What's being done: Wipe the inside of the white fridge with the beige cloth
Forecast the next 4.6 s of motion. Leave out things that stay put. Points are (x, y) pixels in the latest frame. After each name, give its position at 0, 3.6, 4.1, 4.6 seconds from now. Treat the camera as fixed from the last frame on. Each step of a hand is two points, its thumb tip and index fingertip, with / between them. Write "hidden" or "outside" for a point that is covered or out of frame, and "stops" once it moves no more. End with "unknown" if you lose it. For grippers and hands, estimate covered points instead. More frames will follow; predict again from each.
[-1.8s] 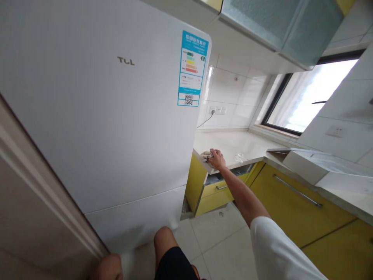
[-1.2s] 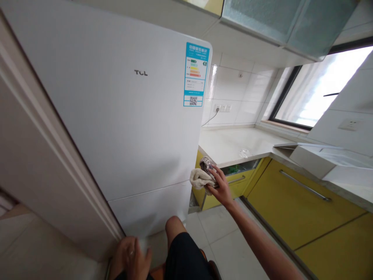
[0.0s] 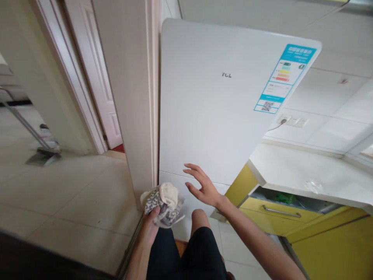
beige patterned cloth: (163, 204) (212, 184) (224, 178) (244, 211)
white upper fridge door: (219, 109) hidden outside outside
left hand: (159, 205)/(158, 195) (203, 177)/(206, 176) (224, 171)/(224, 173) unknown

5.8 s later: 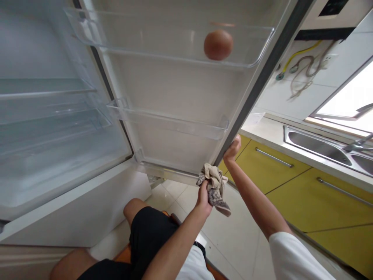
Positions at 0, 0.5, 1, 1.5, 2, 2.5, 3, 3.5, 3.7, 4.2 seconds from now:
beige patterned cloth: (214, 187) (175, 192) (135, 169) (192, 176) (143, 152) (168, 167) (194, 172) (152, 157) (146, 152) (152, 141)
left hand: (209, 177)/(214, 178) (168, 187)/(171, 188) (137, 171)/(131, 165) (201, 187)/(193, 173) (147, 158)/(145, 155) (176, 165)/(172, 168) (198, 169)/(199, 170) (148, 155)/(148, 149) (138, 151)/(135, 144) (144, 142)/(138, 136)

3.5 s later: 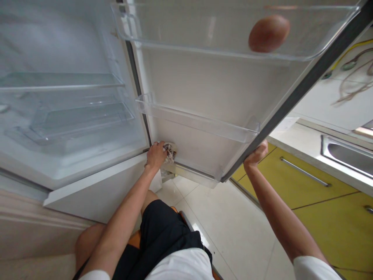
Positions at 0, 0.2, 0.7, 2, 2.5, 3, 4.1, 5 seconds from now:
beige patterned cloth: (168, 152) (163, 147) (170, 137) (174, 149) (153, 144) (126, 163) (161, 169) (211, 143)
white upper fridge door: (213, 84) (211, 85) (217, 82) (220, 80) (219, 80) (220, 91) (220, 91) (214, 100)
left hand: (164, 151)/(165, 144) (156, 145)/(153, 138) (163, 137)/(158, 131) (173, 156)/(182, 152) (145, 156)/(148, 141) (117, 175)/(105, 160) unknown
right hand: (266, 142)/(257, 147) (266, 142)/(258, 149) (264, 142)/(258, 149) (263, 137)/(256, 144) (263, 135)/(256, 142) (256, 143)/(254, 144) (157, 171)/(162, 154) (219, 145)/(215, 139)

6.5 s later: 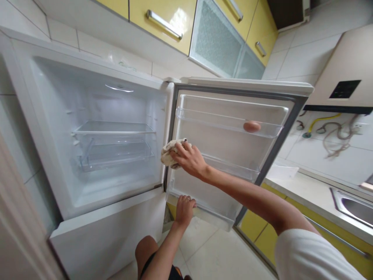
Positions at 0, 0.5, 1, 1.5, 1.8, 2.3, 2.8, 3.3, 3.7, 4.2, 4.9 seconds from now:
beige patterned cloth: (172, 153) (246, 174) (261, 177) (331, 153) (268, 146) (220, 156) (184, 145) (201, 149) (234, 156) (238, 159) (184, 144)
white upper fridge door: (225, 149) (220, 147) (219, 145) (218, 145) (220, 145) (222, 149) (224, 150) stops
right hand: (177, 158)/(171, 153) (260, 181)/(251, 170) (267, 186)/(269, 174) (325, 161)/(342, 159) (267, 161)/(272, 152) (218, 155)/(217, 156) (177, 148)/(178, 146) (199, 149)/(200, 147) (232, 157)/(231, 153) (238, 166)/(230, 159) (185, 145)/(186, 141)

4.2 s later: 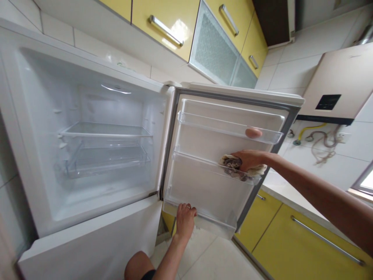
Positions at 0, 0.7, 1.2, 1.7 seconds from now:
beige patterned cloth: (239, 166) (183, 149) (183, 139) (189, 176)
left hand: (193, 212)/(196, 216) (193, 213)/(196, 216) (195, 213)/(196, 215) (194, 218)/(193, 208)
right hand: (239, 172)/(231, 165) (185, 150)/(185, 146) (186, 144)/(184, 133) (197, 179)/(195, 162)

